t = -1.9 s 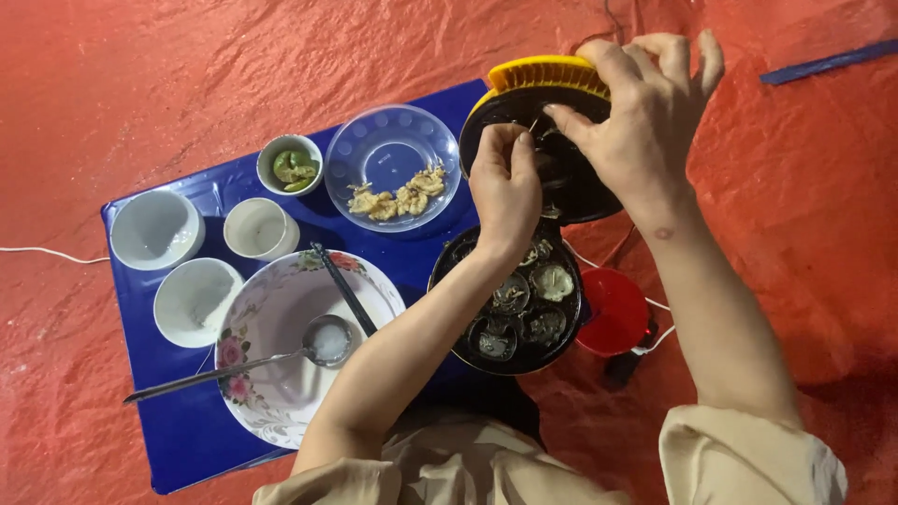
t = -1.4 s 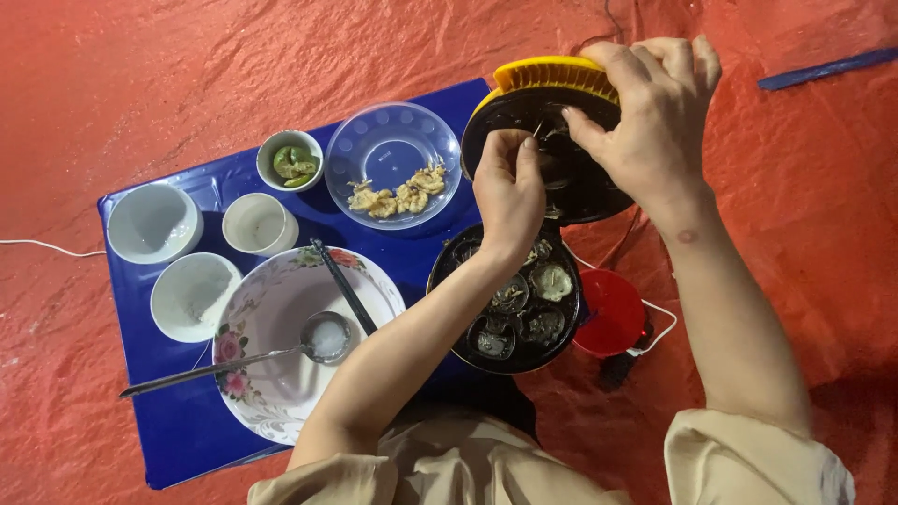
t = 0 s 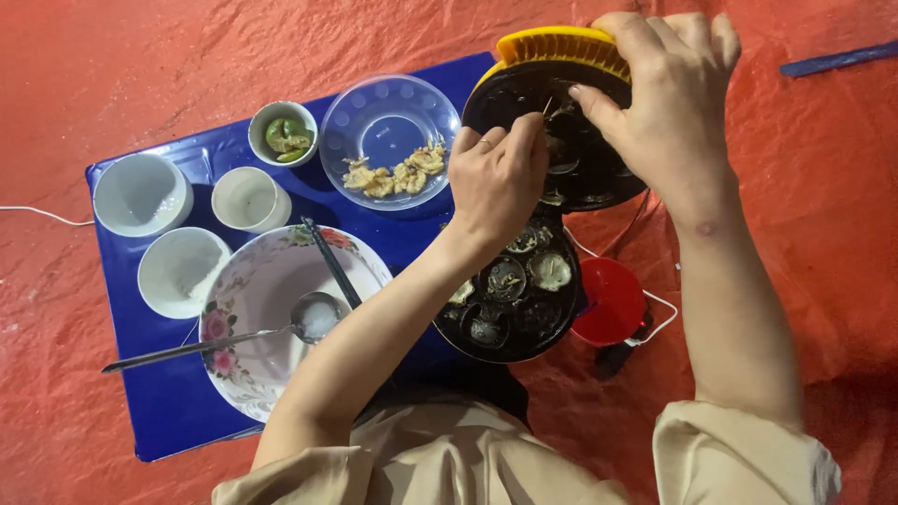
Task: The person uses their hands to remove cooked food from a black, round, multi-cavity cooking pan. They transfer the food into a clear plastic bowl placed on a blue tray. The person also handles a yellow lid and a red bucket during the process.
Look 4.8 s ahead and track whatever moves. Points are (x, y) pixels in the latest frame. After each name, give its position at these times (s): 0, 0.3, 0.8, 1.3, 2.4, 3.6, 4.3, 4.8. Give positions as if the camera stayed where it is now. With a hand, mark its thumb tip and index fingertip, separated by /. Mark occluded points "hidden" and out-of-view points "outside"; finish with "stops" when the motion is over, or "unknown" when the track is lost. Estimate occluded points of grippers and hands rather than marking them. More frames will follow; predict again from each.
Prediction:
left hand: (535, 123)/(538, 127) (538, 124)/(538, 131) (527, 124)/(535, 131) (526, 94)/(520, 114) (529, 112)/(528, 118) (522, 99)/(532, 119) (530, 89)/(552, 106) (511, 91)/(517, 115)
right hand: (569, 90)/(595, 32) (568, 92)/(596, 31) (567, 94)/(592, 36) (587, 101)/(594, 34) (584, 103)/(598, 31) (587, 100)/(599, 40) (574, 104)/(589, 43) (593, 109)/(601, 34)

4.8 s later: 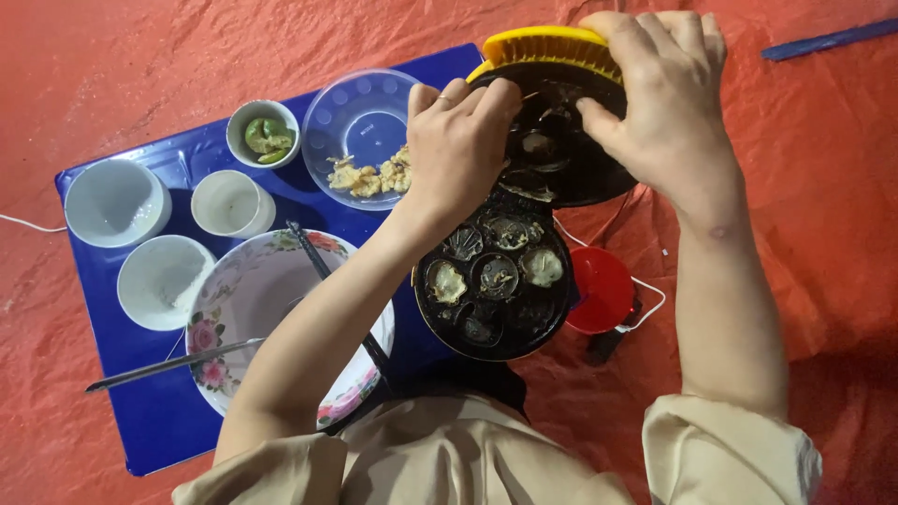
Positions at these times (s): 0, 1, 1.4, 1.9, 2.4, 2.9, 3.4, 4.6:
left hand: (497, 89)/(503, 114) (522, 97)/(518, 118) (516, 83)/(515, 107) (521, 79)/(517, 105) (531, 96)/(526, 106) (528, 78)/(534, 96) (536, 107)/(547, 124) (496, 84)/(520, 93)

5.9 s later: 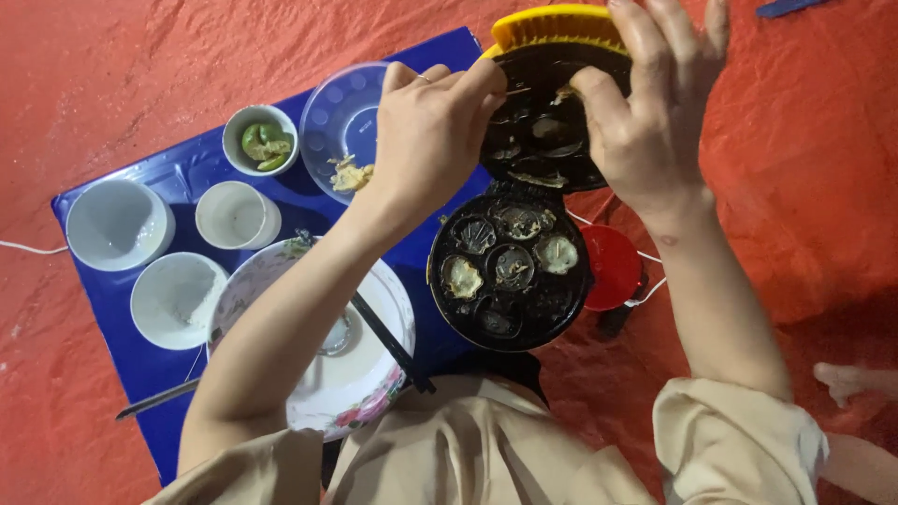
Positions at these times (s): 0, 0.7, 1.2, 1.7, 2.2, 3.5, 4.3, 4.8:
wooden toothpick: (516, 91) (385, 129) (376, 158) (575, 101) (592, 107) (534, 168) (250, 254) (318, 236)
left hand: (493, 88)/(488, 100) (363, 129)/(355, 141) (351, 156)/(353, 169) (551, 113)/(555, 115) (584, 126)/(585, 131) (533, 189)/(526, 195) (236, 274)/(237, 282) (296, 250)/(306, 249)
right hand: (576, 53)/(584, 76) (426, 170)/(420, 181) (414, 178)/(406, 178) (685, 74)/(704, 38) (603, 51)/(613, 3) (535, 176)/(539, 167) (424, 124)/(416, 132) (374, 146)/(368, 148)

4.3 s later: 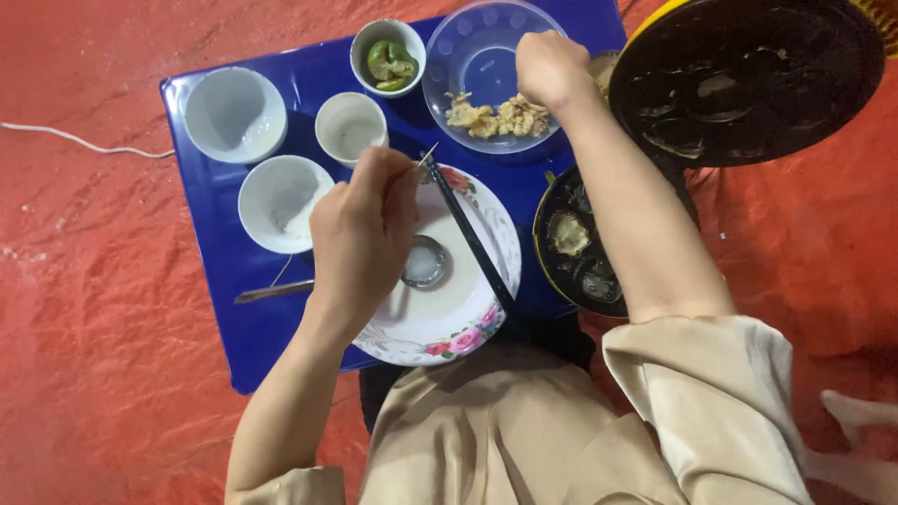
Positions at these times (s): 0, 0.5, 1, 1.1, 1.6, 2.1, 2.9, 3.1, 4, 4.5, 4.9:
wooden toothpick: (427, 156) (511, 146) (786, 54) (788, 45) (832, 87) (821, 91) (804, 98) (812, 94) (795, 99) (706, 102) hidden
left hand: (407, 174)/(406, 183) (484, 157)/(500, 157) (773, 48)/(757, 57) (779, 38)/(765, 44) (816, 81)/(797, 94) (802, 87)/(781, 98) (801, 92)/(782, 107) (798, 89)/(781, 106) (777, 100)/(765, 112) (697, 94)/(685, 104) (649, 88)/(642, 97)
right hand: (548, 76)/(536, 84) (513, 84)/(503, 86) (776, 146)/(773, 137) (782, 142)/(775, 128) (761, 166)/(773, 154) (832, 114)/outside (853, 93)/outside (839, 95)/(897, 71) (836, 88)/(894, 67) (823, 105)/outside (765, 125)/(757, 125)

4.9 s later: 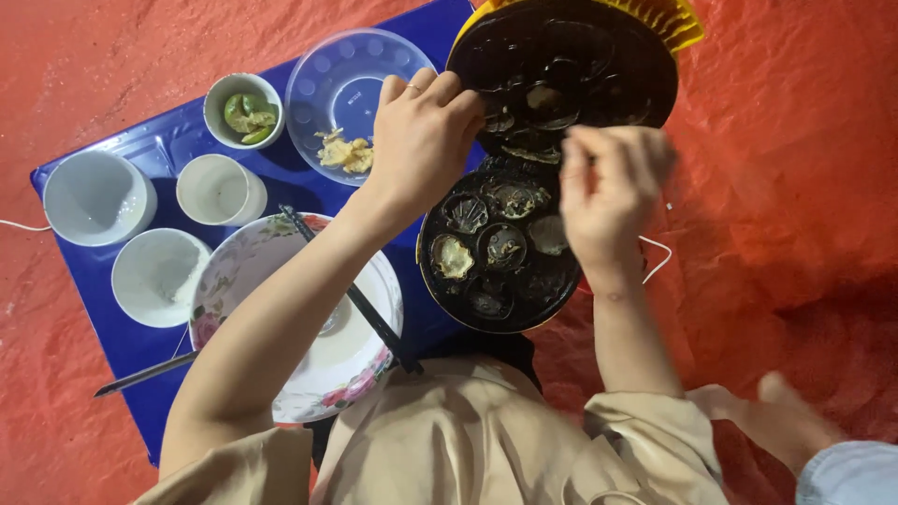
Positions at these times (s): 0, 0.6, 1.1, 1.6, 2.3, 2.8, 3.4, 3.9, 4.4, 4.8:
left hand: (478, 109)/(473, 119) (489, 105)/(487, 111) (480, 137)/(473, 138) (502, 95)/(504, 118) (510, 82)/(520, 88) (523, 72)/(520, 89) (517, 81)/(519, 94) (508, 94)/(516, 105) (539, 89)/(543, 89) (530, 97)/(534, 102)
right hand: (575, 136)/(572, 136) (499, 106)/(513, 114) (508, 189)/(515, 190) (617, 118)/(618, 101) (571, 100)/(632, 14) (566, 90)/(614, 29) (562, 87)/(613, 34) (562, 85)/(613, 39) (550, 78)/(618, 32) (565, 64)/(616, 38)

